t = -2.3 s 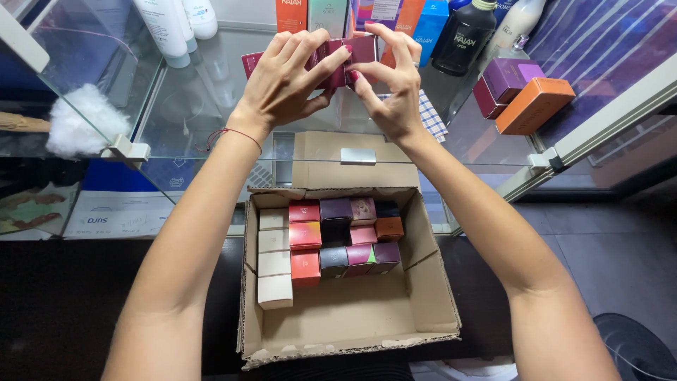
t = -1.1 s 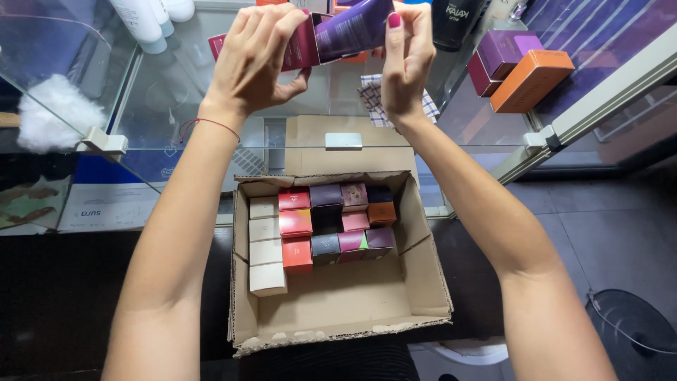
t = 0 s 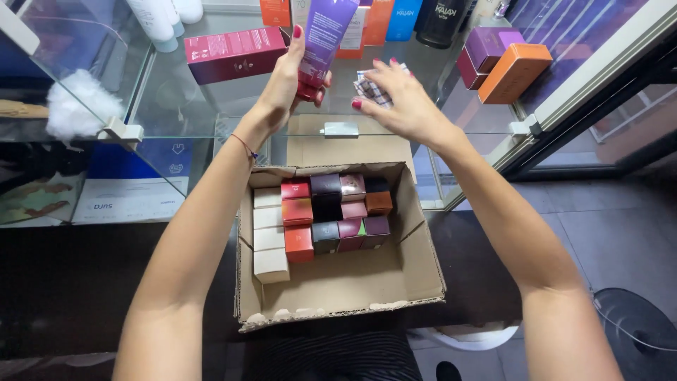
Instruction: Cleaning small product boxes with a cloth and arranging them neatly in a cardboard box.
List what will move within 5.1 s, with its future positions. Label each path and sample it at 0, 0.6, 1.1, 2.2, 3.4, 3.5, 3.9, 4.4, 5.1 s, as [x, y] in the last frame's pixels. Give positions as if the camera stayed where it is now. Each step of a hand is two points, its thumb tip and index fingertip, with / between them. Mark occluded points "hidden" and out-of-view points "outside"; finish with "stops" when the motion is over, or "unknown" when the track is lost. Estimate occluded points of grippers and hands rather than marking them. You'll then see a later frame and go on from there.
purple tube with red cap: [323, 40] [323, 38] [309, 22] [318, 33] [313, 24] [312, 37] [313, 31] [316, 56] [304, 54]
checked cloth: [378, 87] [398, 100] [303, 64] [315, 39] [305, 56] [314, 35] [299, 58] [329, 35] [333, 45]
left hand: [305, 34]/[330, 60] [307, 34]/[328, 58] [261, 5]/[327, 31] [268, 10]/[315, 56] [280, 9]/[319, 18] [281, 9]/[322, 30] [255, 6]/[324, 23] [324, 67]/[315, 55] [332, 69]/[310, 35]
right hand: [358, 98]/[364, 71] [419, 117]/[392, 100] [324, 77]/[292, 69] [323, 59]/[302, 36] [325, 75]/[295, 54] [334, 61]/[308, 31] [314, 79]/[289, 56] [329, 57]/[319, 17] [341, 34]/[329, 39]

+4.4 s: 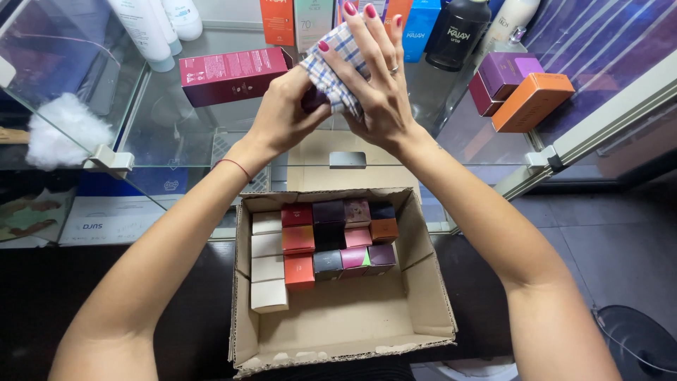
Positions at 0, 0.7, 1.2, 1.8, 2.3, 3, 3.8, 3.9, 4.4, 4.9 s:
maroon and white product box: [234, 76] [234, 76] [234, 76] [234, 76] [254, 66] [257, 76] stops
purple tube with red cap: [323, 85] [311, 87] [304, 67] [334, 34] [351, 40] [354, 43] [358, 29] [349, 44] [350, 32] [319, 59]
checked cloth: [338, 69] [340, 71] [363, 66] [338, 118] stops
left hand: [331, 96]/[322, 83] [340, 101]/[318, 67] [330, 81]/[305, 50] [314, 89]/[278, 22] [285, 93]/[287, 49] [299, 95]/[305, 41] [304, 77]/[299, 28] [309, 77]/[301, 31] [307, 86]/[303, 33] [307, 84]/[305, 37]
right hand: [337, 89]/[327, 47] [349, 61]/[335, 63] [351, 78]/[353, 78] [309, 74]/[319, 41] [318, 72]/[333, 28] [323, 67]/[343, 27] [321, 68]/[343, 37] [313, 72]/[329, 46] [359, 35]/[372, 9] [325, 60]/[310, 54]

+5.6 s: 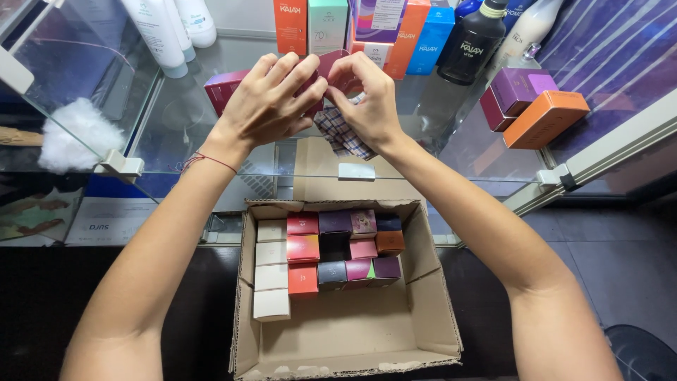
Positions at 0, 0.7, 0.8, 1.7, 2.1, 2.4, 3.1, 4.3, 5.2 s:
maroon and white product box: [269, 89] [268, 87] [268, 87] [265, 77] [317, 92] [356, 96] [329, 104] [284, 68] [306, 78]
checked cloth: [343, 127] [343, 127] [343, 127] [351, 134] [367, 168] [441, 80] [358, 109] [296, 103] [346, 111]
left hand: [313, 107]/[320, 81] [314, 90]/[314, 67] [312, 91]/[316, 69] [267, 63]/[245, 28] [342, 108]/[302, 75] [371, 126]/[339, 69] [337, 114]/[327, 64] [257, 62]/[307, 50] [291, 68]/[309, 62]
right hand: [326, 85]/[330, 81] [327, 78]/[328, 66] [325, 79]/[329, 65] [336, 177]/[341, 123] [394, 165]/[378, 160] [429, 60]/[440, 68] [387, 115]/[352, 82] [310, 125]/[293, 84] [341, 85]/[322, 92]

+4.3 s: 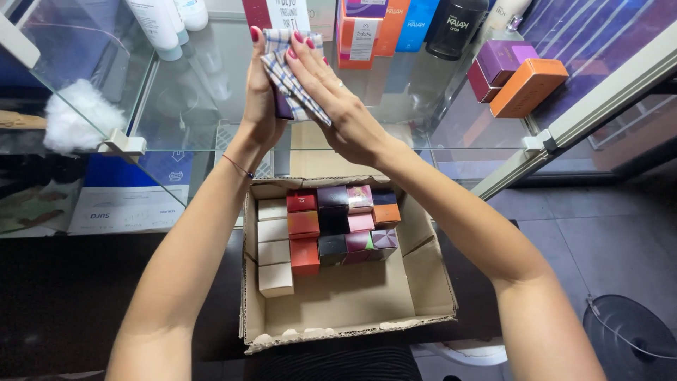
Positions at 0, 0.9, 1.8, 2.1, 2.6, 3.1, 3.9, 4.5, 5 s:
maroon and white product box: [281, 44] [302, 53] [307, 47] [308, 46] [234, 29] [247, 20] [260, 27] hidden hidden
checked cloth: [295, 76] [342, 87] [329, 107] [353, 83] [371, 77] [369, 79] [392, 58] [360, 90] [358, 89]
left hand: [256, 37]/[302, 27] [289, 43]/[305, 38] [311, 73]/[284, 33] [313, 54]/[282, 18] [229, 10]/[216, 4] [240, 19]/[228, 16] [244, 18]/[241, 22] [351, 211]/[347, 195] [331, 220]/[327, 191]
right hand: [308, 100]/[291, 59] [336, 62]/[317, 70] [329, 55]/[303, 75] [346, 86]/[346, 77] [371, 77]/[367, 71] [368, 79]/[363, 72] [408, 77]/[383, 48] [347, 101]/[355, 89] [348, 96]/[354, 89]

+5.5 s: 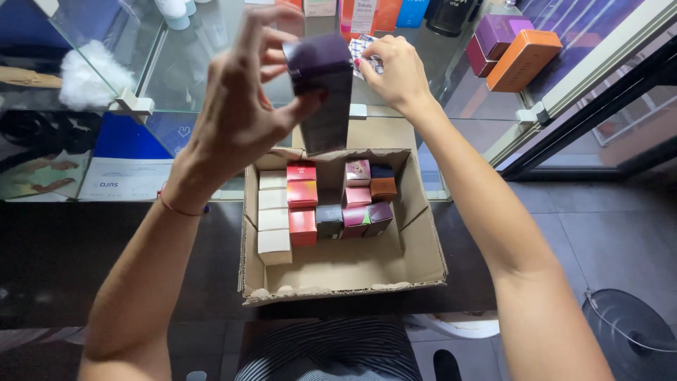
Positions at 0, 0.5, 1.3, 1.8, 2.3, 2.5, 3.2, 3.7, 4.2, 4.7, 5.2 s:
checked cloth: [365, 56] [365, 52] [365, 52] [365, 52] [365, 52] [365, 52] [365, 52] [365, 52] [364, 56] [370, 30] [330, 14]
dark purple product box: [322, 91] [299, 31] [292, 23] [289, 22] [289, 21] [289, 19] [267, 22] [227, 20] stops
purple and gold tube: hidden hidden hidden hidden hidden hidden [368, 2] [351, 29] [341, 26] [337, 29] [317, 31]
left hand: [326, 97]/[295, 36] [328, 48]/outside [318, 46]/[336, 0] [326, 32]/[336, 19] [330, 26]/[337, 12] [334, 31]/[344, 3] [295, 31]/outside [306, 74]/[329, 53] [345, 26]/[351, 29] [324, 11]/[343, 43] outside/[354, 21]
right hand: [359, 61]/[363, 58] [345, 62]/[359, 2] [353, 26]/outside [366, 31]/[352, 37] [347, 32]/[342, 17] [343, 38]/[341, 26] [423, 0]/[417, 3] outside/[396, 7] [365, 35]/[366, 20] [381, 60]/[374, 43] [308, 77]/outside

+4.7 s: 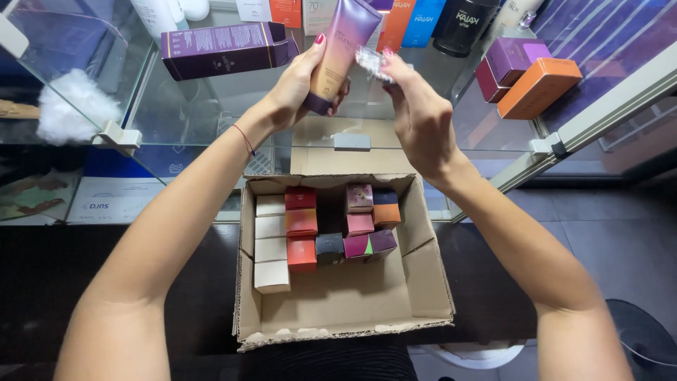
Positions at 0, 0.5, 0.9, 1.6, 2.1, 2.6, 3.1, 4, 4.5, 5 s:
checked cloth: [376, 66] [332, 46] [312, 90] [304, 103] [324, 31] [329, 28] [345, 92] [380, 100] stops
purple and gold tube: [338, 55] [318, 60] [318, 36] [323, 46] [316, 66] [314, 61] [327, 66] [348, 64] [352, 49] [350, 32]
left hand: [324, 36]/[345, 68] [280, 29]/[357, 48] [267, 20]/[311, 23] [308, 35]/[329, 42] [306, 33]/[346, 46] [311, 43]/[328, 32] [351, 96]/[308, 54] [363, 91]/[344, 40] [352, 87]/[331, 8] [283, 82]/[263, 34]
right hand: [386, 91]/[379, 74] [307, 107]/[309, 24] [322, 102]/[288, 81] [318, 118]/[284, 98] [319, 64]/[309, 15] [318, 51]/[332, 3] [332, 89]/[324, 88] [375, 83]/[400, 26] [340, 78]/[346, 46] [334, 49]/[348, 32]

